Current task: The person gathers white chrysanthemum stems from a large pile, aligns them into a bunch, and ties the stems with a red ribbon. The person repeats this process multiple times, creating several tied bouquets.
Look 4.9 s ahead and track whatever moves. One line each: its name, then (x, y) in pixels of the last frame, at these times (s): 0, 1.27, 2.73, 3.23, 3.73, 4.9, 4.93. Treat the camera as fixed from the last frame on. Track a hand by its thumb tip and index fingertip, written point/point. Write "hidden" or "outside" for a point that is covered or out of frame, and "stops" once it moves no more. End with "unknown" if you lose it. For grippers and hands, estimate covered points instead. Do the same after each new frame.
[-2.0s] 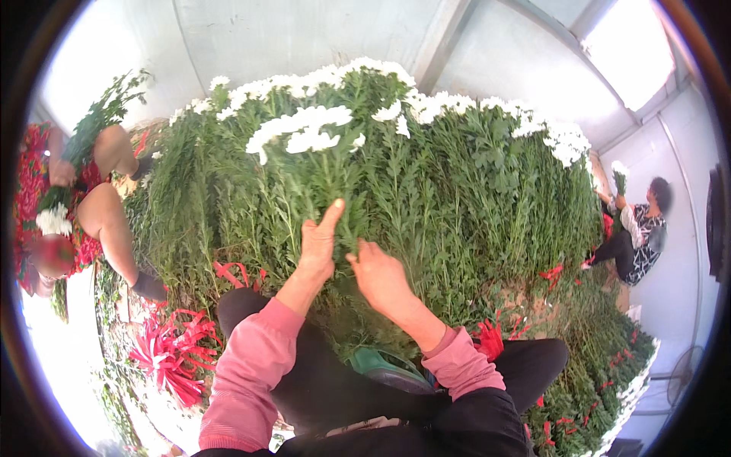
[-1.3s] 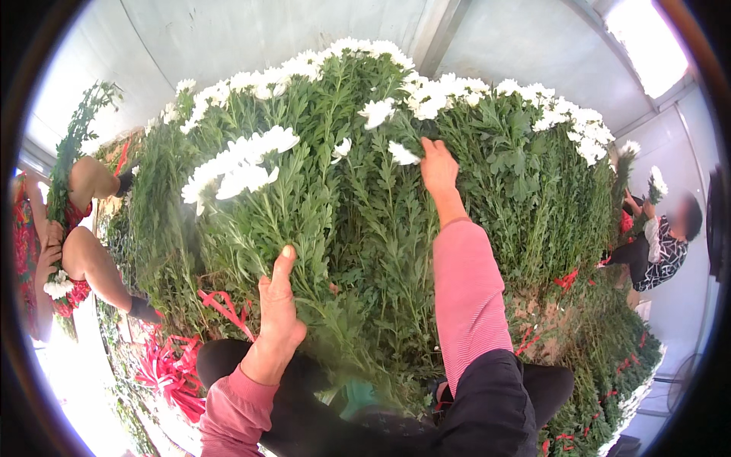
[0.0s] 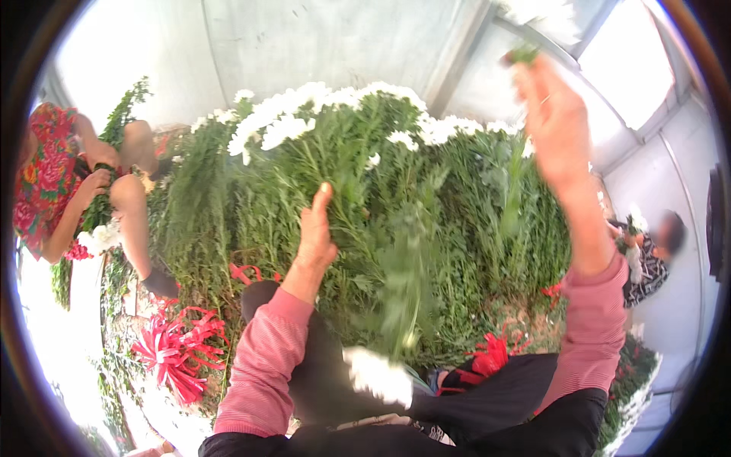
bunch of white chrysanthemums: (314, 183) (266, 201) (317, 180) (336, 169) (352, 167) (327, 182) (331, 186)
left hand: (324, 185)/(342, 190) (266, 175)/(270, 179) (342, 191)/(322, 184) (361, 187)/(358, 190) (355, 180)/(352, 188) (350, 202)/(347, 194) (355, 204)/(352, 197)
right hand: (515, 68)/(517, 62) (526, 239)/(516, 229) (404, 252)/(416, 250) (434, 244)/(441, 241) (391, 243)/(400, 240) (389, 212)/(402, 203) (393, 206)/(398, 203)

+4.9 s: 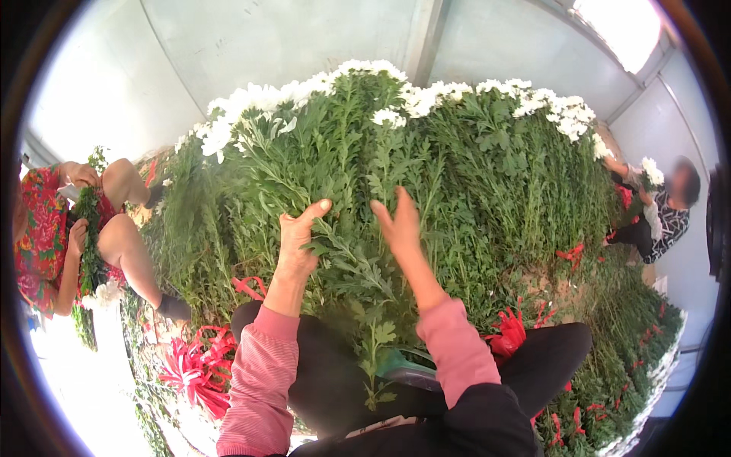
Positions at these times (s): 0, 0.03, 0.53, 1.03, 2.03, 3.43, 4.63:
bunch of white chrysanthemums: (295, 189) (300, 192) (298, 179) (319, 126) (482, 316) (472, 336) (474, 320)
left hand: (323, 206)/(320, 196) (328, 206)/(326, 198) (313, 190)/(325, 184) (357, 161)/(358, 137) (435, 356)/(450, 281) (457, 373)/(454, 305) (457, 339)/(474, 304)
right hand: (373, 204)/(387, 190) (378, 196)/(386, 190) (490, 171)/(499, 140) (415, 217)/(410, 181) (560, 309)/(541, 265) (454, 366)/(477, 319) (536, 354)/(543, 316)

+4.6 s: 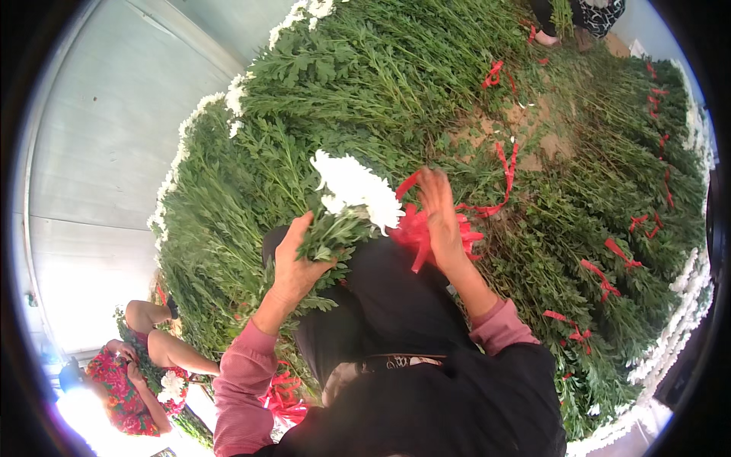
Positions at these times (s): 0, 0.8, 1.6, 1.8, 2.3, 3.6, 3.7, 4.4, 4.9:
bunch of white chrysanthemums: (337, 228) (341, 236) (231, 237) (221, 219) (305, 140) (179, 238) (219, 229) (327, 253) (322, 261)
red ribbon strip: (508, 177) (508, 177) (496, 180) (449, 154) (348, 170) (282, 234) (260, 246) (300, 253) (320, 272)
left hand: (336, 254)/(318, 217) (316, 303)/(291, 260) (256, 288)/(240, 278) (250, 270)/(249, 262) (326, 191)/(321, 164) (208, 263)/(200, 244) (237, 261)/(233, 237) (338, 258)/(327, 246) (335, 261)/(331, 249)
right hand: (422, 222)/(429, 169) (336, 226)/(326, 219) (474, 194)/(473, 192) (455, 150)/(450, 148) (350, 158)/(344, 149) (297, 225)/(304, 232) (286, 239)/(291, 240) (289, 239)/(308, 245) (303, 250)/(295, 241)

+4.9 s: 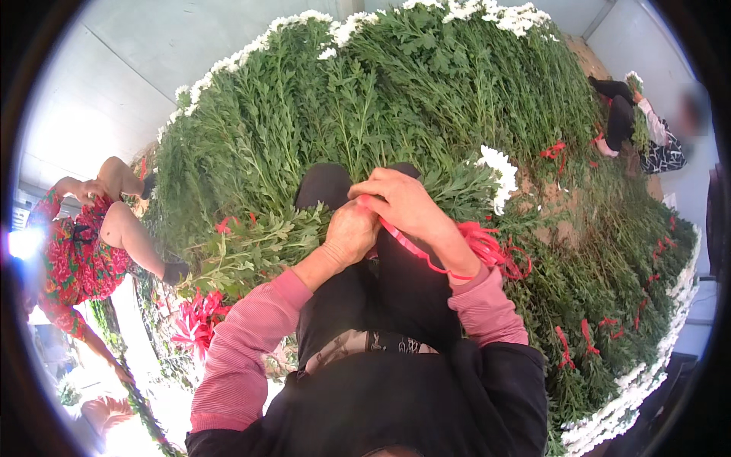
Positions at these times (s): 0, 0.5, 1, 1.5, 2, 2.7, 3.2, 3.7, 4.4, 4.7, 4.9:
red ribbon strip: (383, 223) (378, 189) (359, 184) (374, 190) (378, 185) (378, 196) (376, 215) (377, 208) stops
left hand: (379, 222)/(380, 209) (369, 181)/(378, 190) (361, 178)/(365, 191) (370, 184)/(370, 172) (374, 188)/(361, 184) (386, 212)/(387, 199) (367, 202)/(372, 202) (372, 191)/(371, 183) (372, 194)/(373, 182) (371, 195)/(372, 186) (360, 219)/(361, 213)
right hand: (369, 194)/(363, 182) (396, 178)/(383, 180) (372, 208)/(378, 195) (378, 190)/(379, 177) (384, 183)/(379, 182) (385, 203)/(384, 194) (386, 206)/(384, 206) (384, 189)/(379, 172) (382, 193)/(378, 186) (387, 193)/(389, 186) (392, 191)/(395, 182)

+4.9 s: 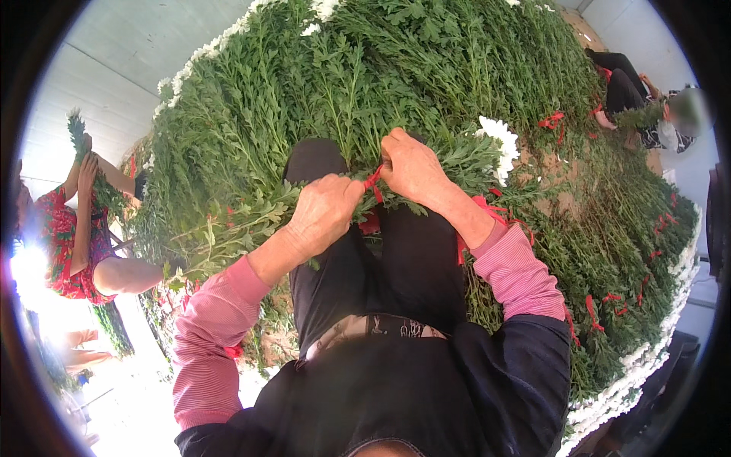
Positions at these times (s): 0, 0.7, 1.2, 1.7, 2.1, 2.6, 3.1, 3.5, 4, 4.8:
bunch of white chrysanthemums: (368, 194) (521, 152) (588, 323) hidden hidden hidden hidden hidden hidden hidden
red ribbon strip: (372, 182) (438, 146) (586, 311) hidden hidden hidden hidden hidden hidden hidden
left hand: (354, 198)/(355, 191) (319, 144)/(329, 86) (368, 161)/(389, 127) (320, 166)/(319, 142) (326, 158)/(325, 138) (317, 177)/(317, 156) (335, 169)/(337, 147) (240, 180)/(290, 194) (357, 199)/(354, 181) (258, 99)/(268, 106)
right hand: (386, 166)/(389, 157) (476, 146)/(476, 132) (588, 328)/(599, 316) (541, 148)/(548, 124) (355, 129)/(368, 108) (428, 90)/(443, 60) (416, 74)/(435, 48) (341, 144)/(368, 112) (351, 134)/(364, 125) (322, 159)/(327, 144)

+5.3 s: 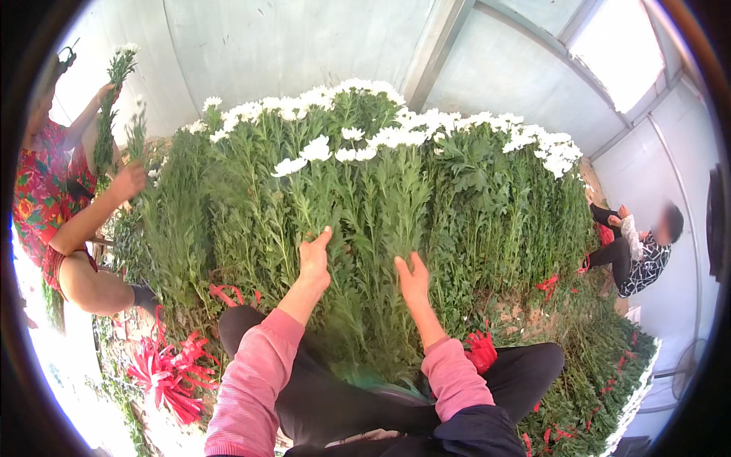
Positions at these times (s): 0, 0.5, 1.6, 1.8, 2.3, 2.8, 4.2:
left hand: (324, 228)/(326, 234) (329, 230)/(304, 233) (336, 222)/(306, 227) (341, 224)/(306, 230) (328, 221)/(305, 228) (342, 226)/(319, 229) (320, 212)/(323, 215)
right hand: (395, 259)/(405, 255) (355, 267)/(370, 253) (357, 262)/(361, 254) (349, 257)/(355, 248) (347, 263)/(352, 252) (348, 259)/(353, 251) (383, 254)/(385, 249)

